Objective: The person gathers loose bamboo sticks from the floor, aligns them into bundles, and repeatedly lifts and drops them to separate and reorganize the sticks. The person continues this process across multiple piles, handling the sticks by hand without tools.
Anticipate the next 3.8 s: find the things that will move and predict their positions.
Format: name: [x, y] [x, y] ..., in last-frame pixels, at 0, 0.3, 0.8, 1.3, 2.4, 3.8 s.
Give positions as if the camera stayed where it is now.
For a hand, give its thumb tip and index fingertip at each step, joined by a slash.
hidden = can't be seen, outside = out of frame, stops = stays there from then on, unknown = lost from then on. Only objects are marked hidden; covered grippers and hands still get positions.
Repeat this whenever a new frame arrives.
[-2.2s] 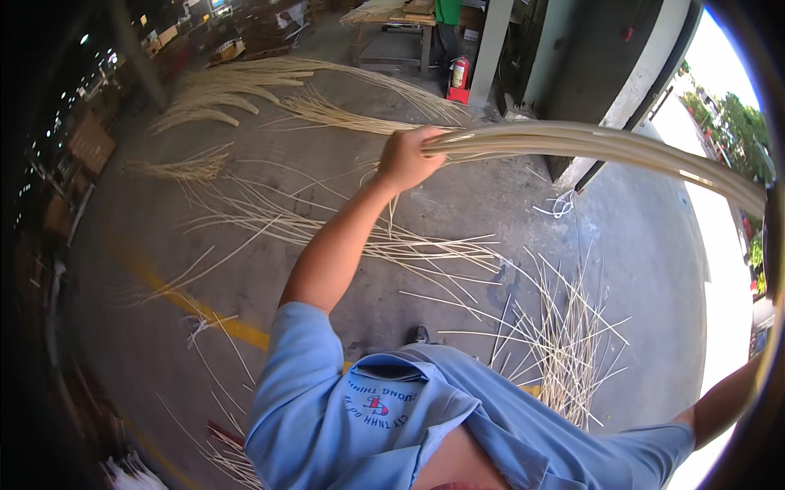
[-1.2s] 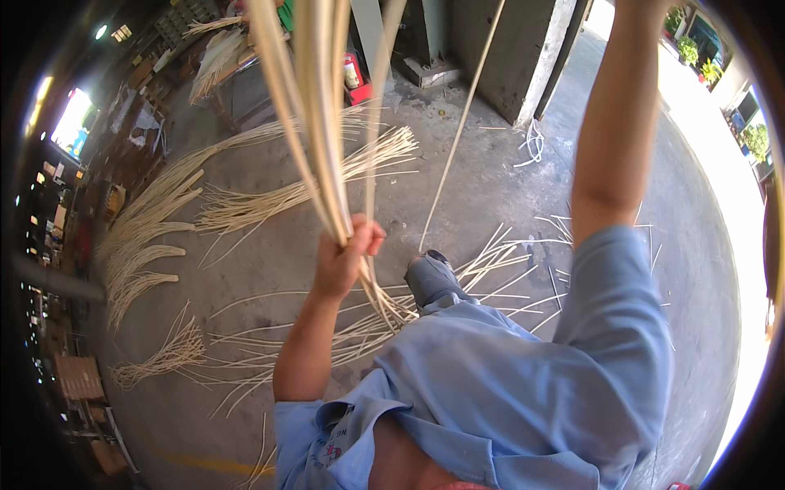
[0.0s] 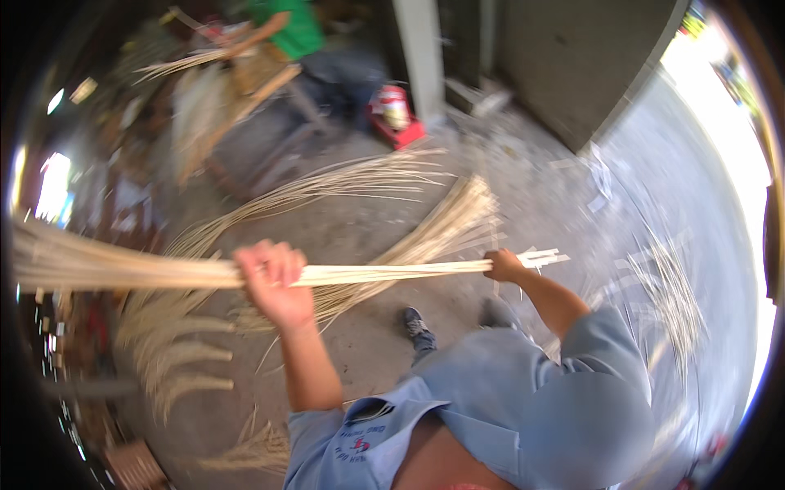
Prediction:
bundle of long bamboo sticks: [343, 274] [384, 285] [412, 270] [392, 271] hidden hidden
single bamboo stick: [695, 412] [695, 412] [695, 412] hidden [526, 264] [389, 289]
left hand: [236, 250]/[263, 269] [260, 272]/[276, 279] [274, 318]/[284, 319] [365, 310]/[364, 314] [420, 327]/[416, 327] [326, 301]/[331, 303]
right hand: [487, 271]/[487, 261] [510, 265]/[514, 259] [471, 238]/[470, 235] [454, 239]/[456, 238] [519, 273]/[520, 274] [447, 264]/[451, 264]

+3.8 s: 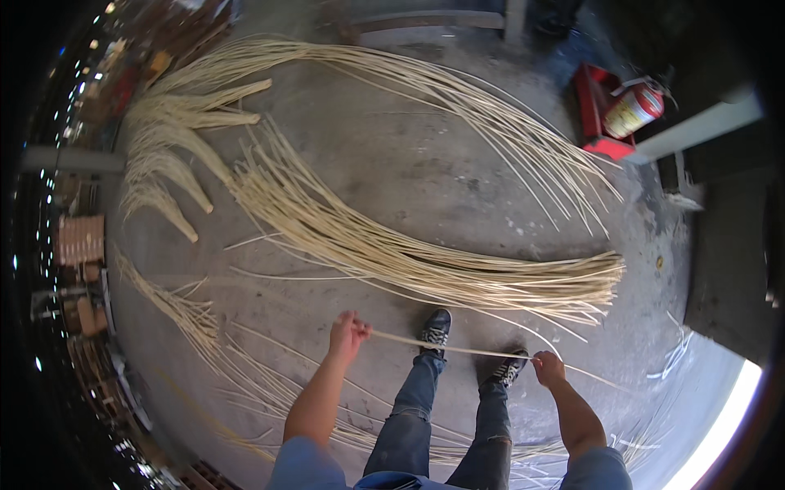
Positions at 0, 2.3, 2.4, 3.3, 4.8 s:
left hand: [351, 307]/[357, 312] outside outside outside outside
right hand: [531, 359]/[533, 359] outside outside outside outside

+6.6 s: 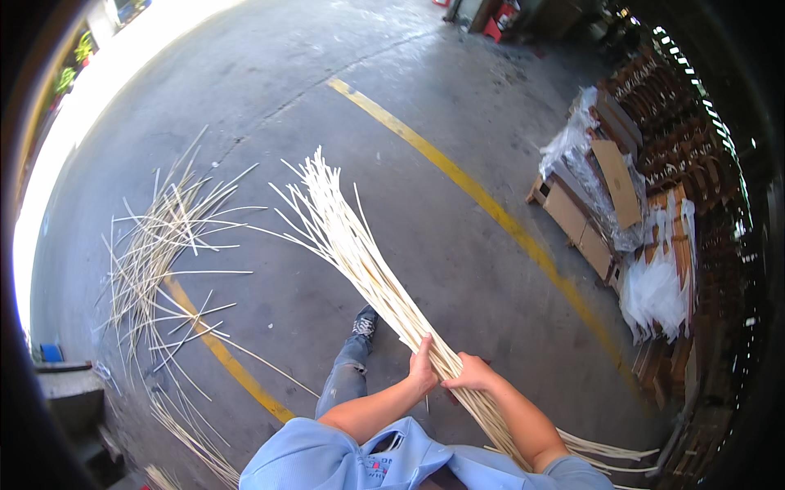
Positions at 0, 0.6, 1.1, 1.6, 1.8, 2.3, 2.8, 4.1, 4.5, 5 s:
thick bundle of pale bamboo sticks: [402, 312] [363, 416] outside outside [170, 462] [137, 427] [126, 420] [303, 444] [322, 427] [308, 403]
left hand: [430, 333]/[430, 335] [397, 461]/[408, 424] outside outside [162, 471]/[177, 461] [129, 422]/[141, 410] [130, 403]/[147, 397] [274, 422]/[296, 419] [320, 431]/[332, 428] [303, 422]/[303, 421]
right hand: [442, 388]/[455, 365] outside/[439, 456] outside unknown

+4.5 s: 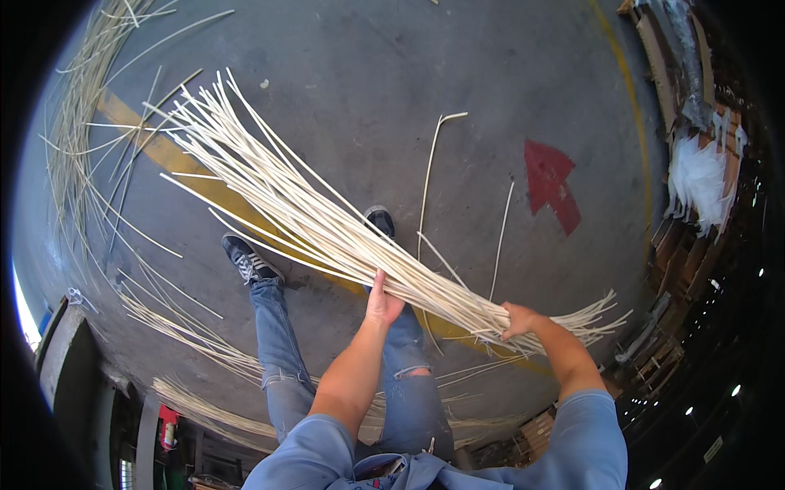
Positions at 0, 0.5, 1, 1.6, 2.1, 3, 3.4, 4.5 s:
thick bundle of pale bamboo sticks: [368, 255] [336, 213] [329, 203] [340, 205] [330, 192] [319, 199] [319, 210] [188, 332]
left hand: [377, 266]/[392, 254] [333, 250]/[328, 246] [304, 207]/[304, 199] [359, 182]/[356, 184] [199, 111]/[198, 114] [286, 228]/[272, 226] [308, 184]/[294, 187] [169, 264]/[196, 257]
right hand: [501, 340]/[499, 308] [384, 158]/[388, 163] [354, 171]/[366, 161] [365, 180]/[370, 171] [356, 186]/[368, 167] [327, 216]/[333, 200] [323, 242]/[328, 227] [153, 369]/[194, 376]

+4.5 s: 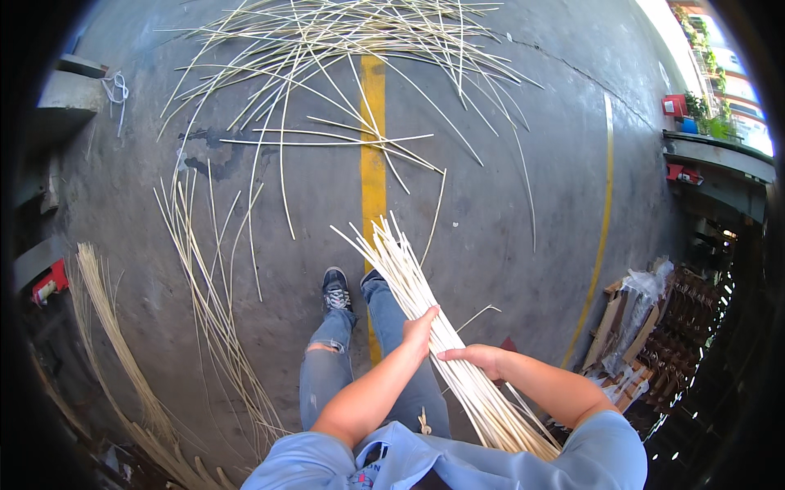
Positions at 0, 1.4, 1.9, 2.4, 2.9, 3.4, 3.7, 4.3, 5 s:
thick bundle of pale bamboo sticks: [448, 349] [401, 306] [401, 313] [413, 323] [412, 338] [410, 354] [418, 352] [466, 334] [397, 255]
left hand: [437, 307]/[436, 311] [373, 234]/[365, 258] [373, 242]/[361, 258] [383, 239]/[364, 252] [382, 251]/[358, 268] [379, 266]/[363, 279] [365, 242]/[365, 258] [319, 196]/[326, 217] [264, 146]/[266, 158]
right hand: [438, 358]/[439, 371] [404, 250]/[380, 277] [388, 259]/[369, 285] [385, 261]/[371, 287] [392, 282]/[384, 303] [388, 296]/[386, 313] [361, 270]/[361, 288] [343, 273]/[337, 260] [298, 222]/[295, 207]

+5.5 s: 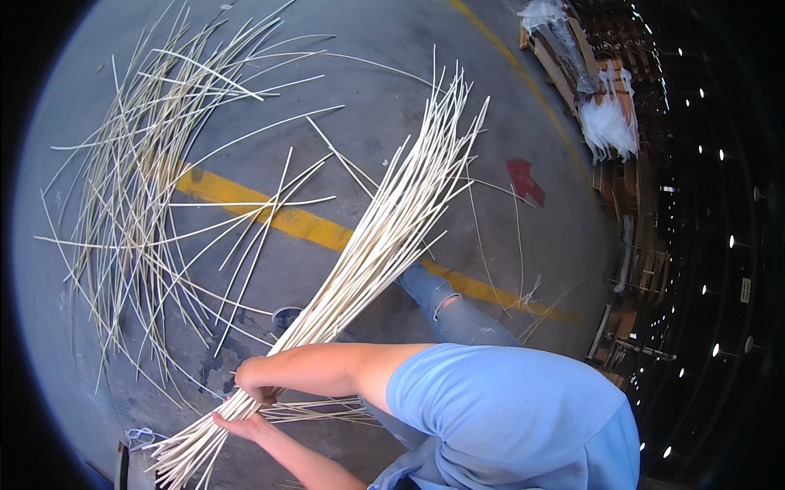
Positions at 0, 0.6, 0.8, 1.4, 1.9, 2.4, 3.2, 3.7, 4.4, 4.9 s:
thick bundle of pale bamboo sticks: [350, 282] [376, 302] [400, 296] [478, 283] [394, 283] [317, 292] [309, 228] [309, 228] [309, 228] [394, 172]
left hand: [205, 412]/[215, 399] [211, 374]/[224, 364] [208, 361]/[225, 351] [283, 313]/[301, 304] [247, 362]/[258, 353] [201, 391]/[208, 388] [163, 345]/[178, 356] [403, 241]/[399, 247] [426, 163]/[424, 169] [422, 147]/[420, 149]
right hand: [277, 401]/[267, 392] [276, 389]/[269, 374] [270, 383]/[263, 368] [348, 348]/[346, 327] [318, 367]/[310, 350] [265, 384]/[253, 373] [517, 257]/[526, 250] [462, 136]/[462, 132] [412, 114]/[415, 106] [447, 151]/[435, 136]

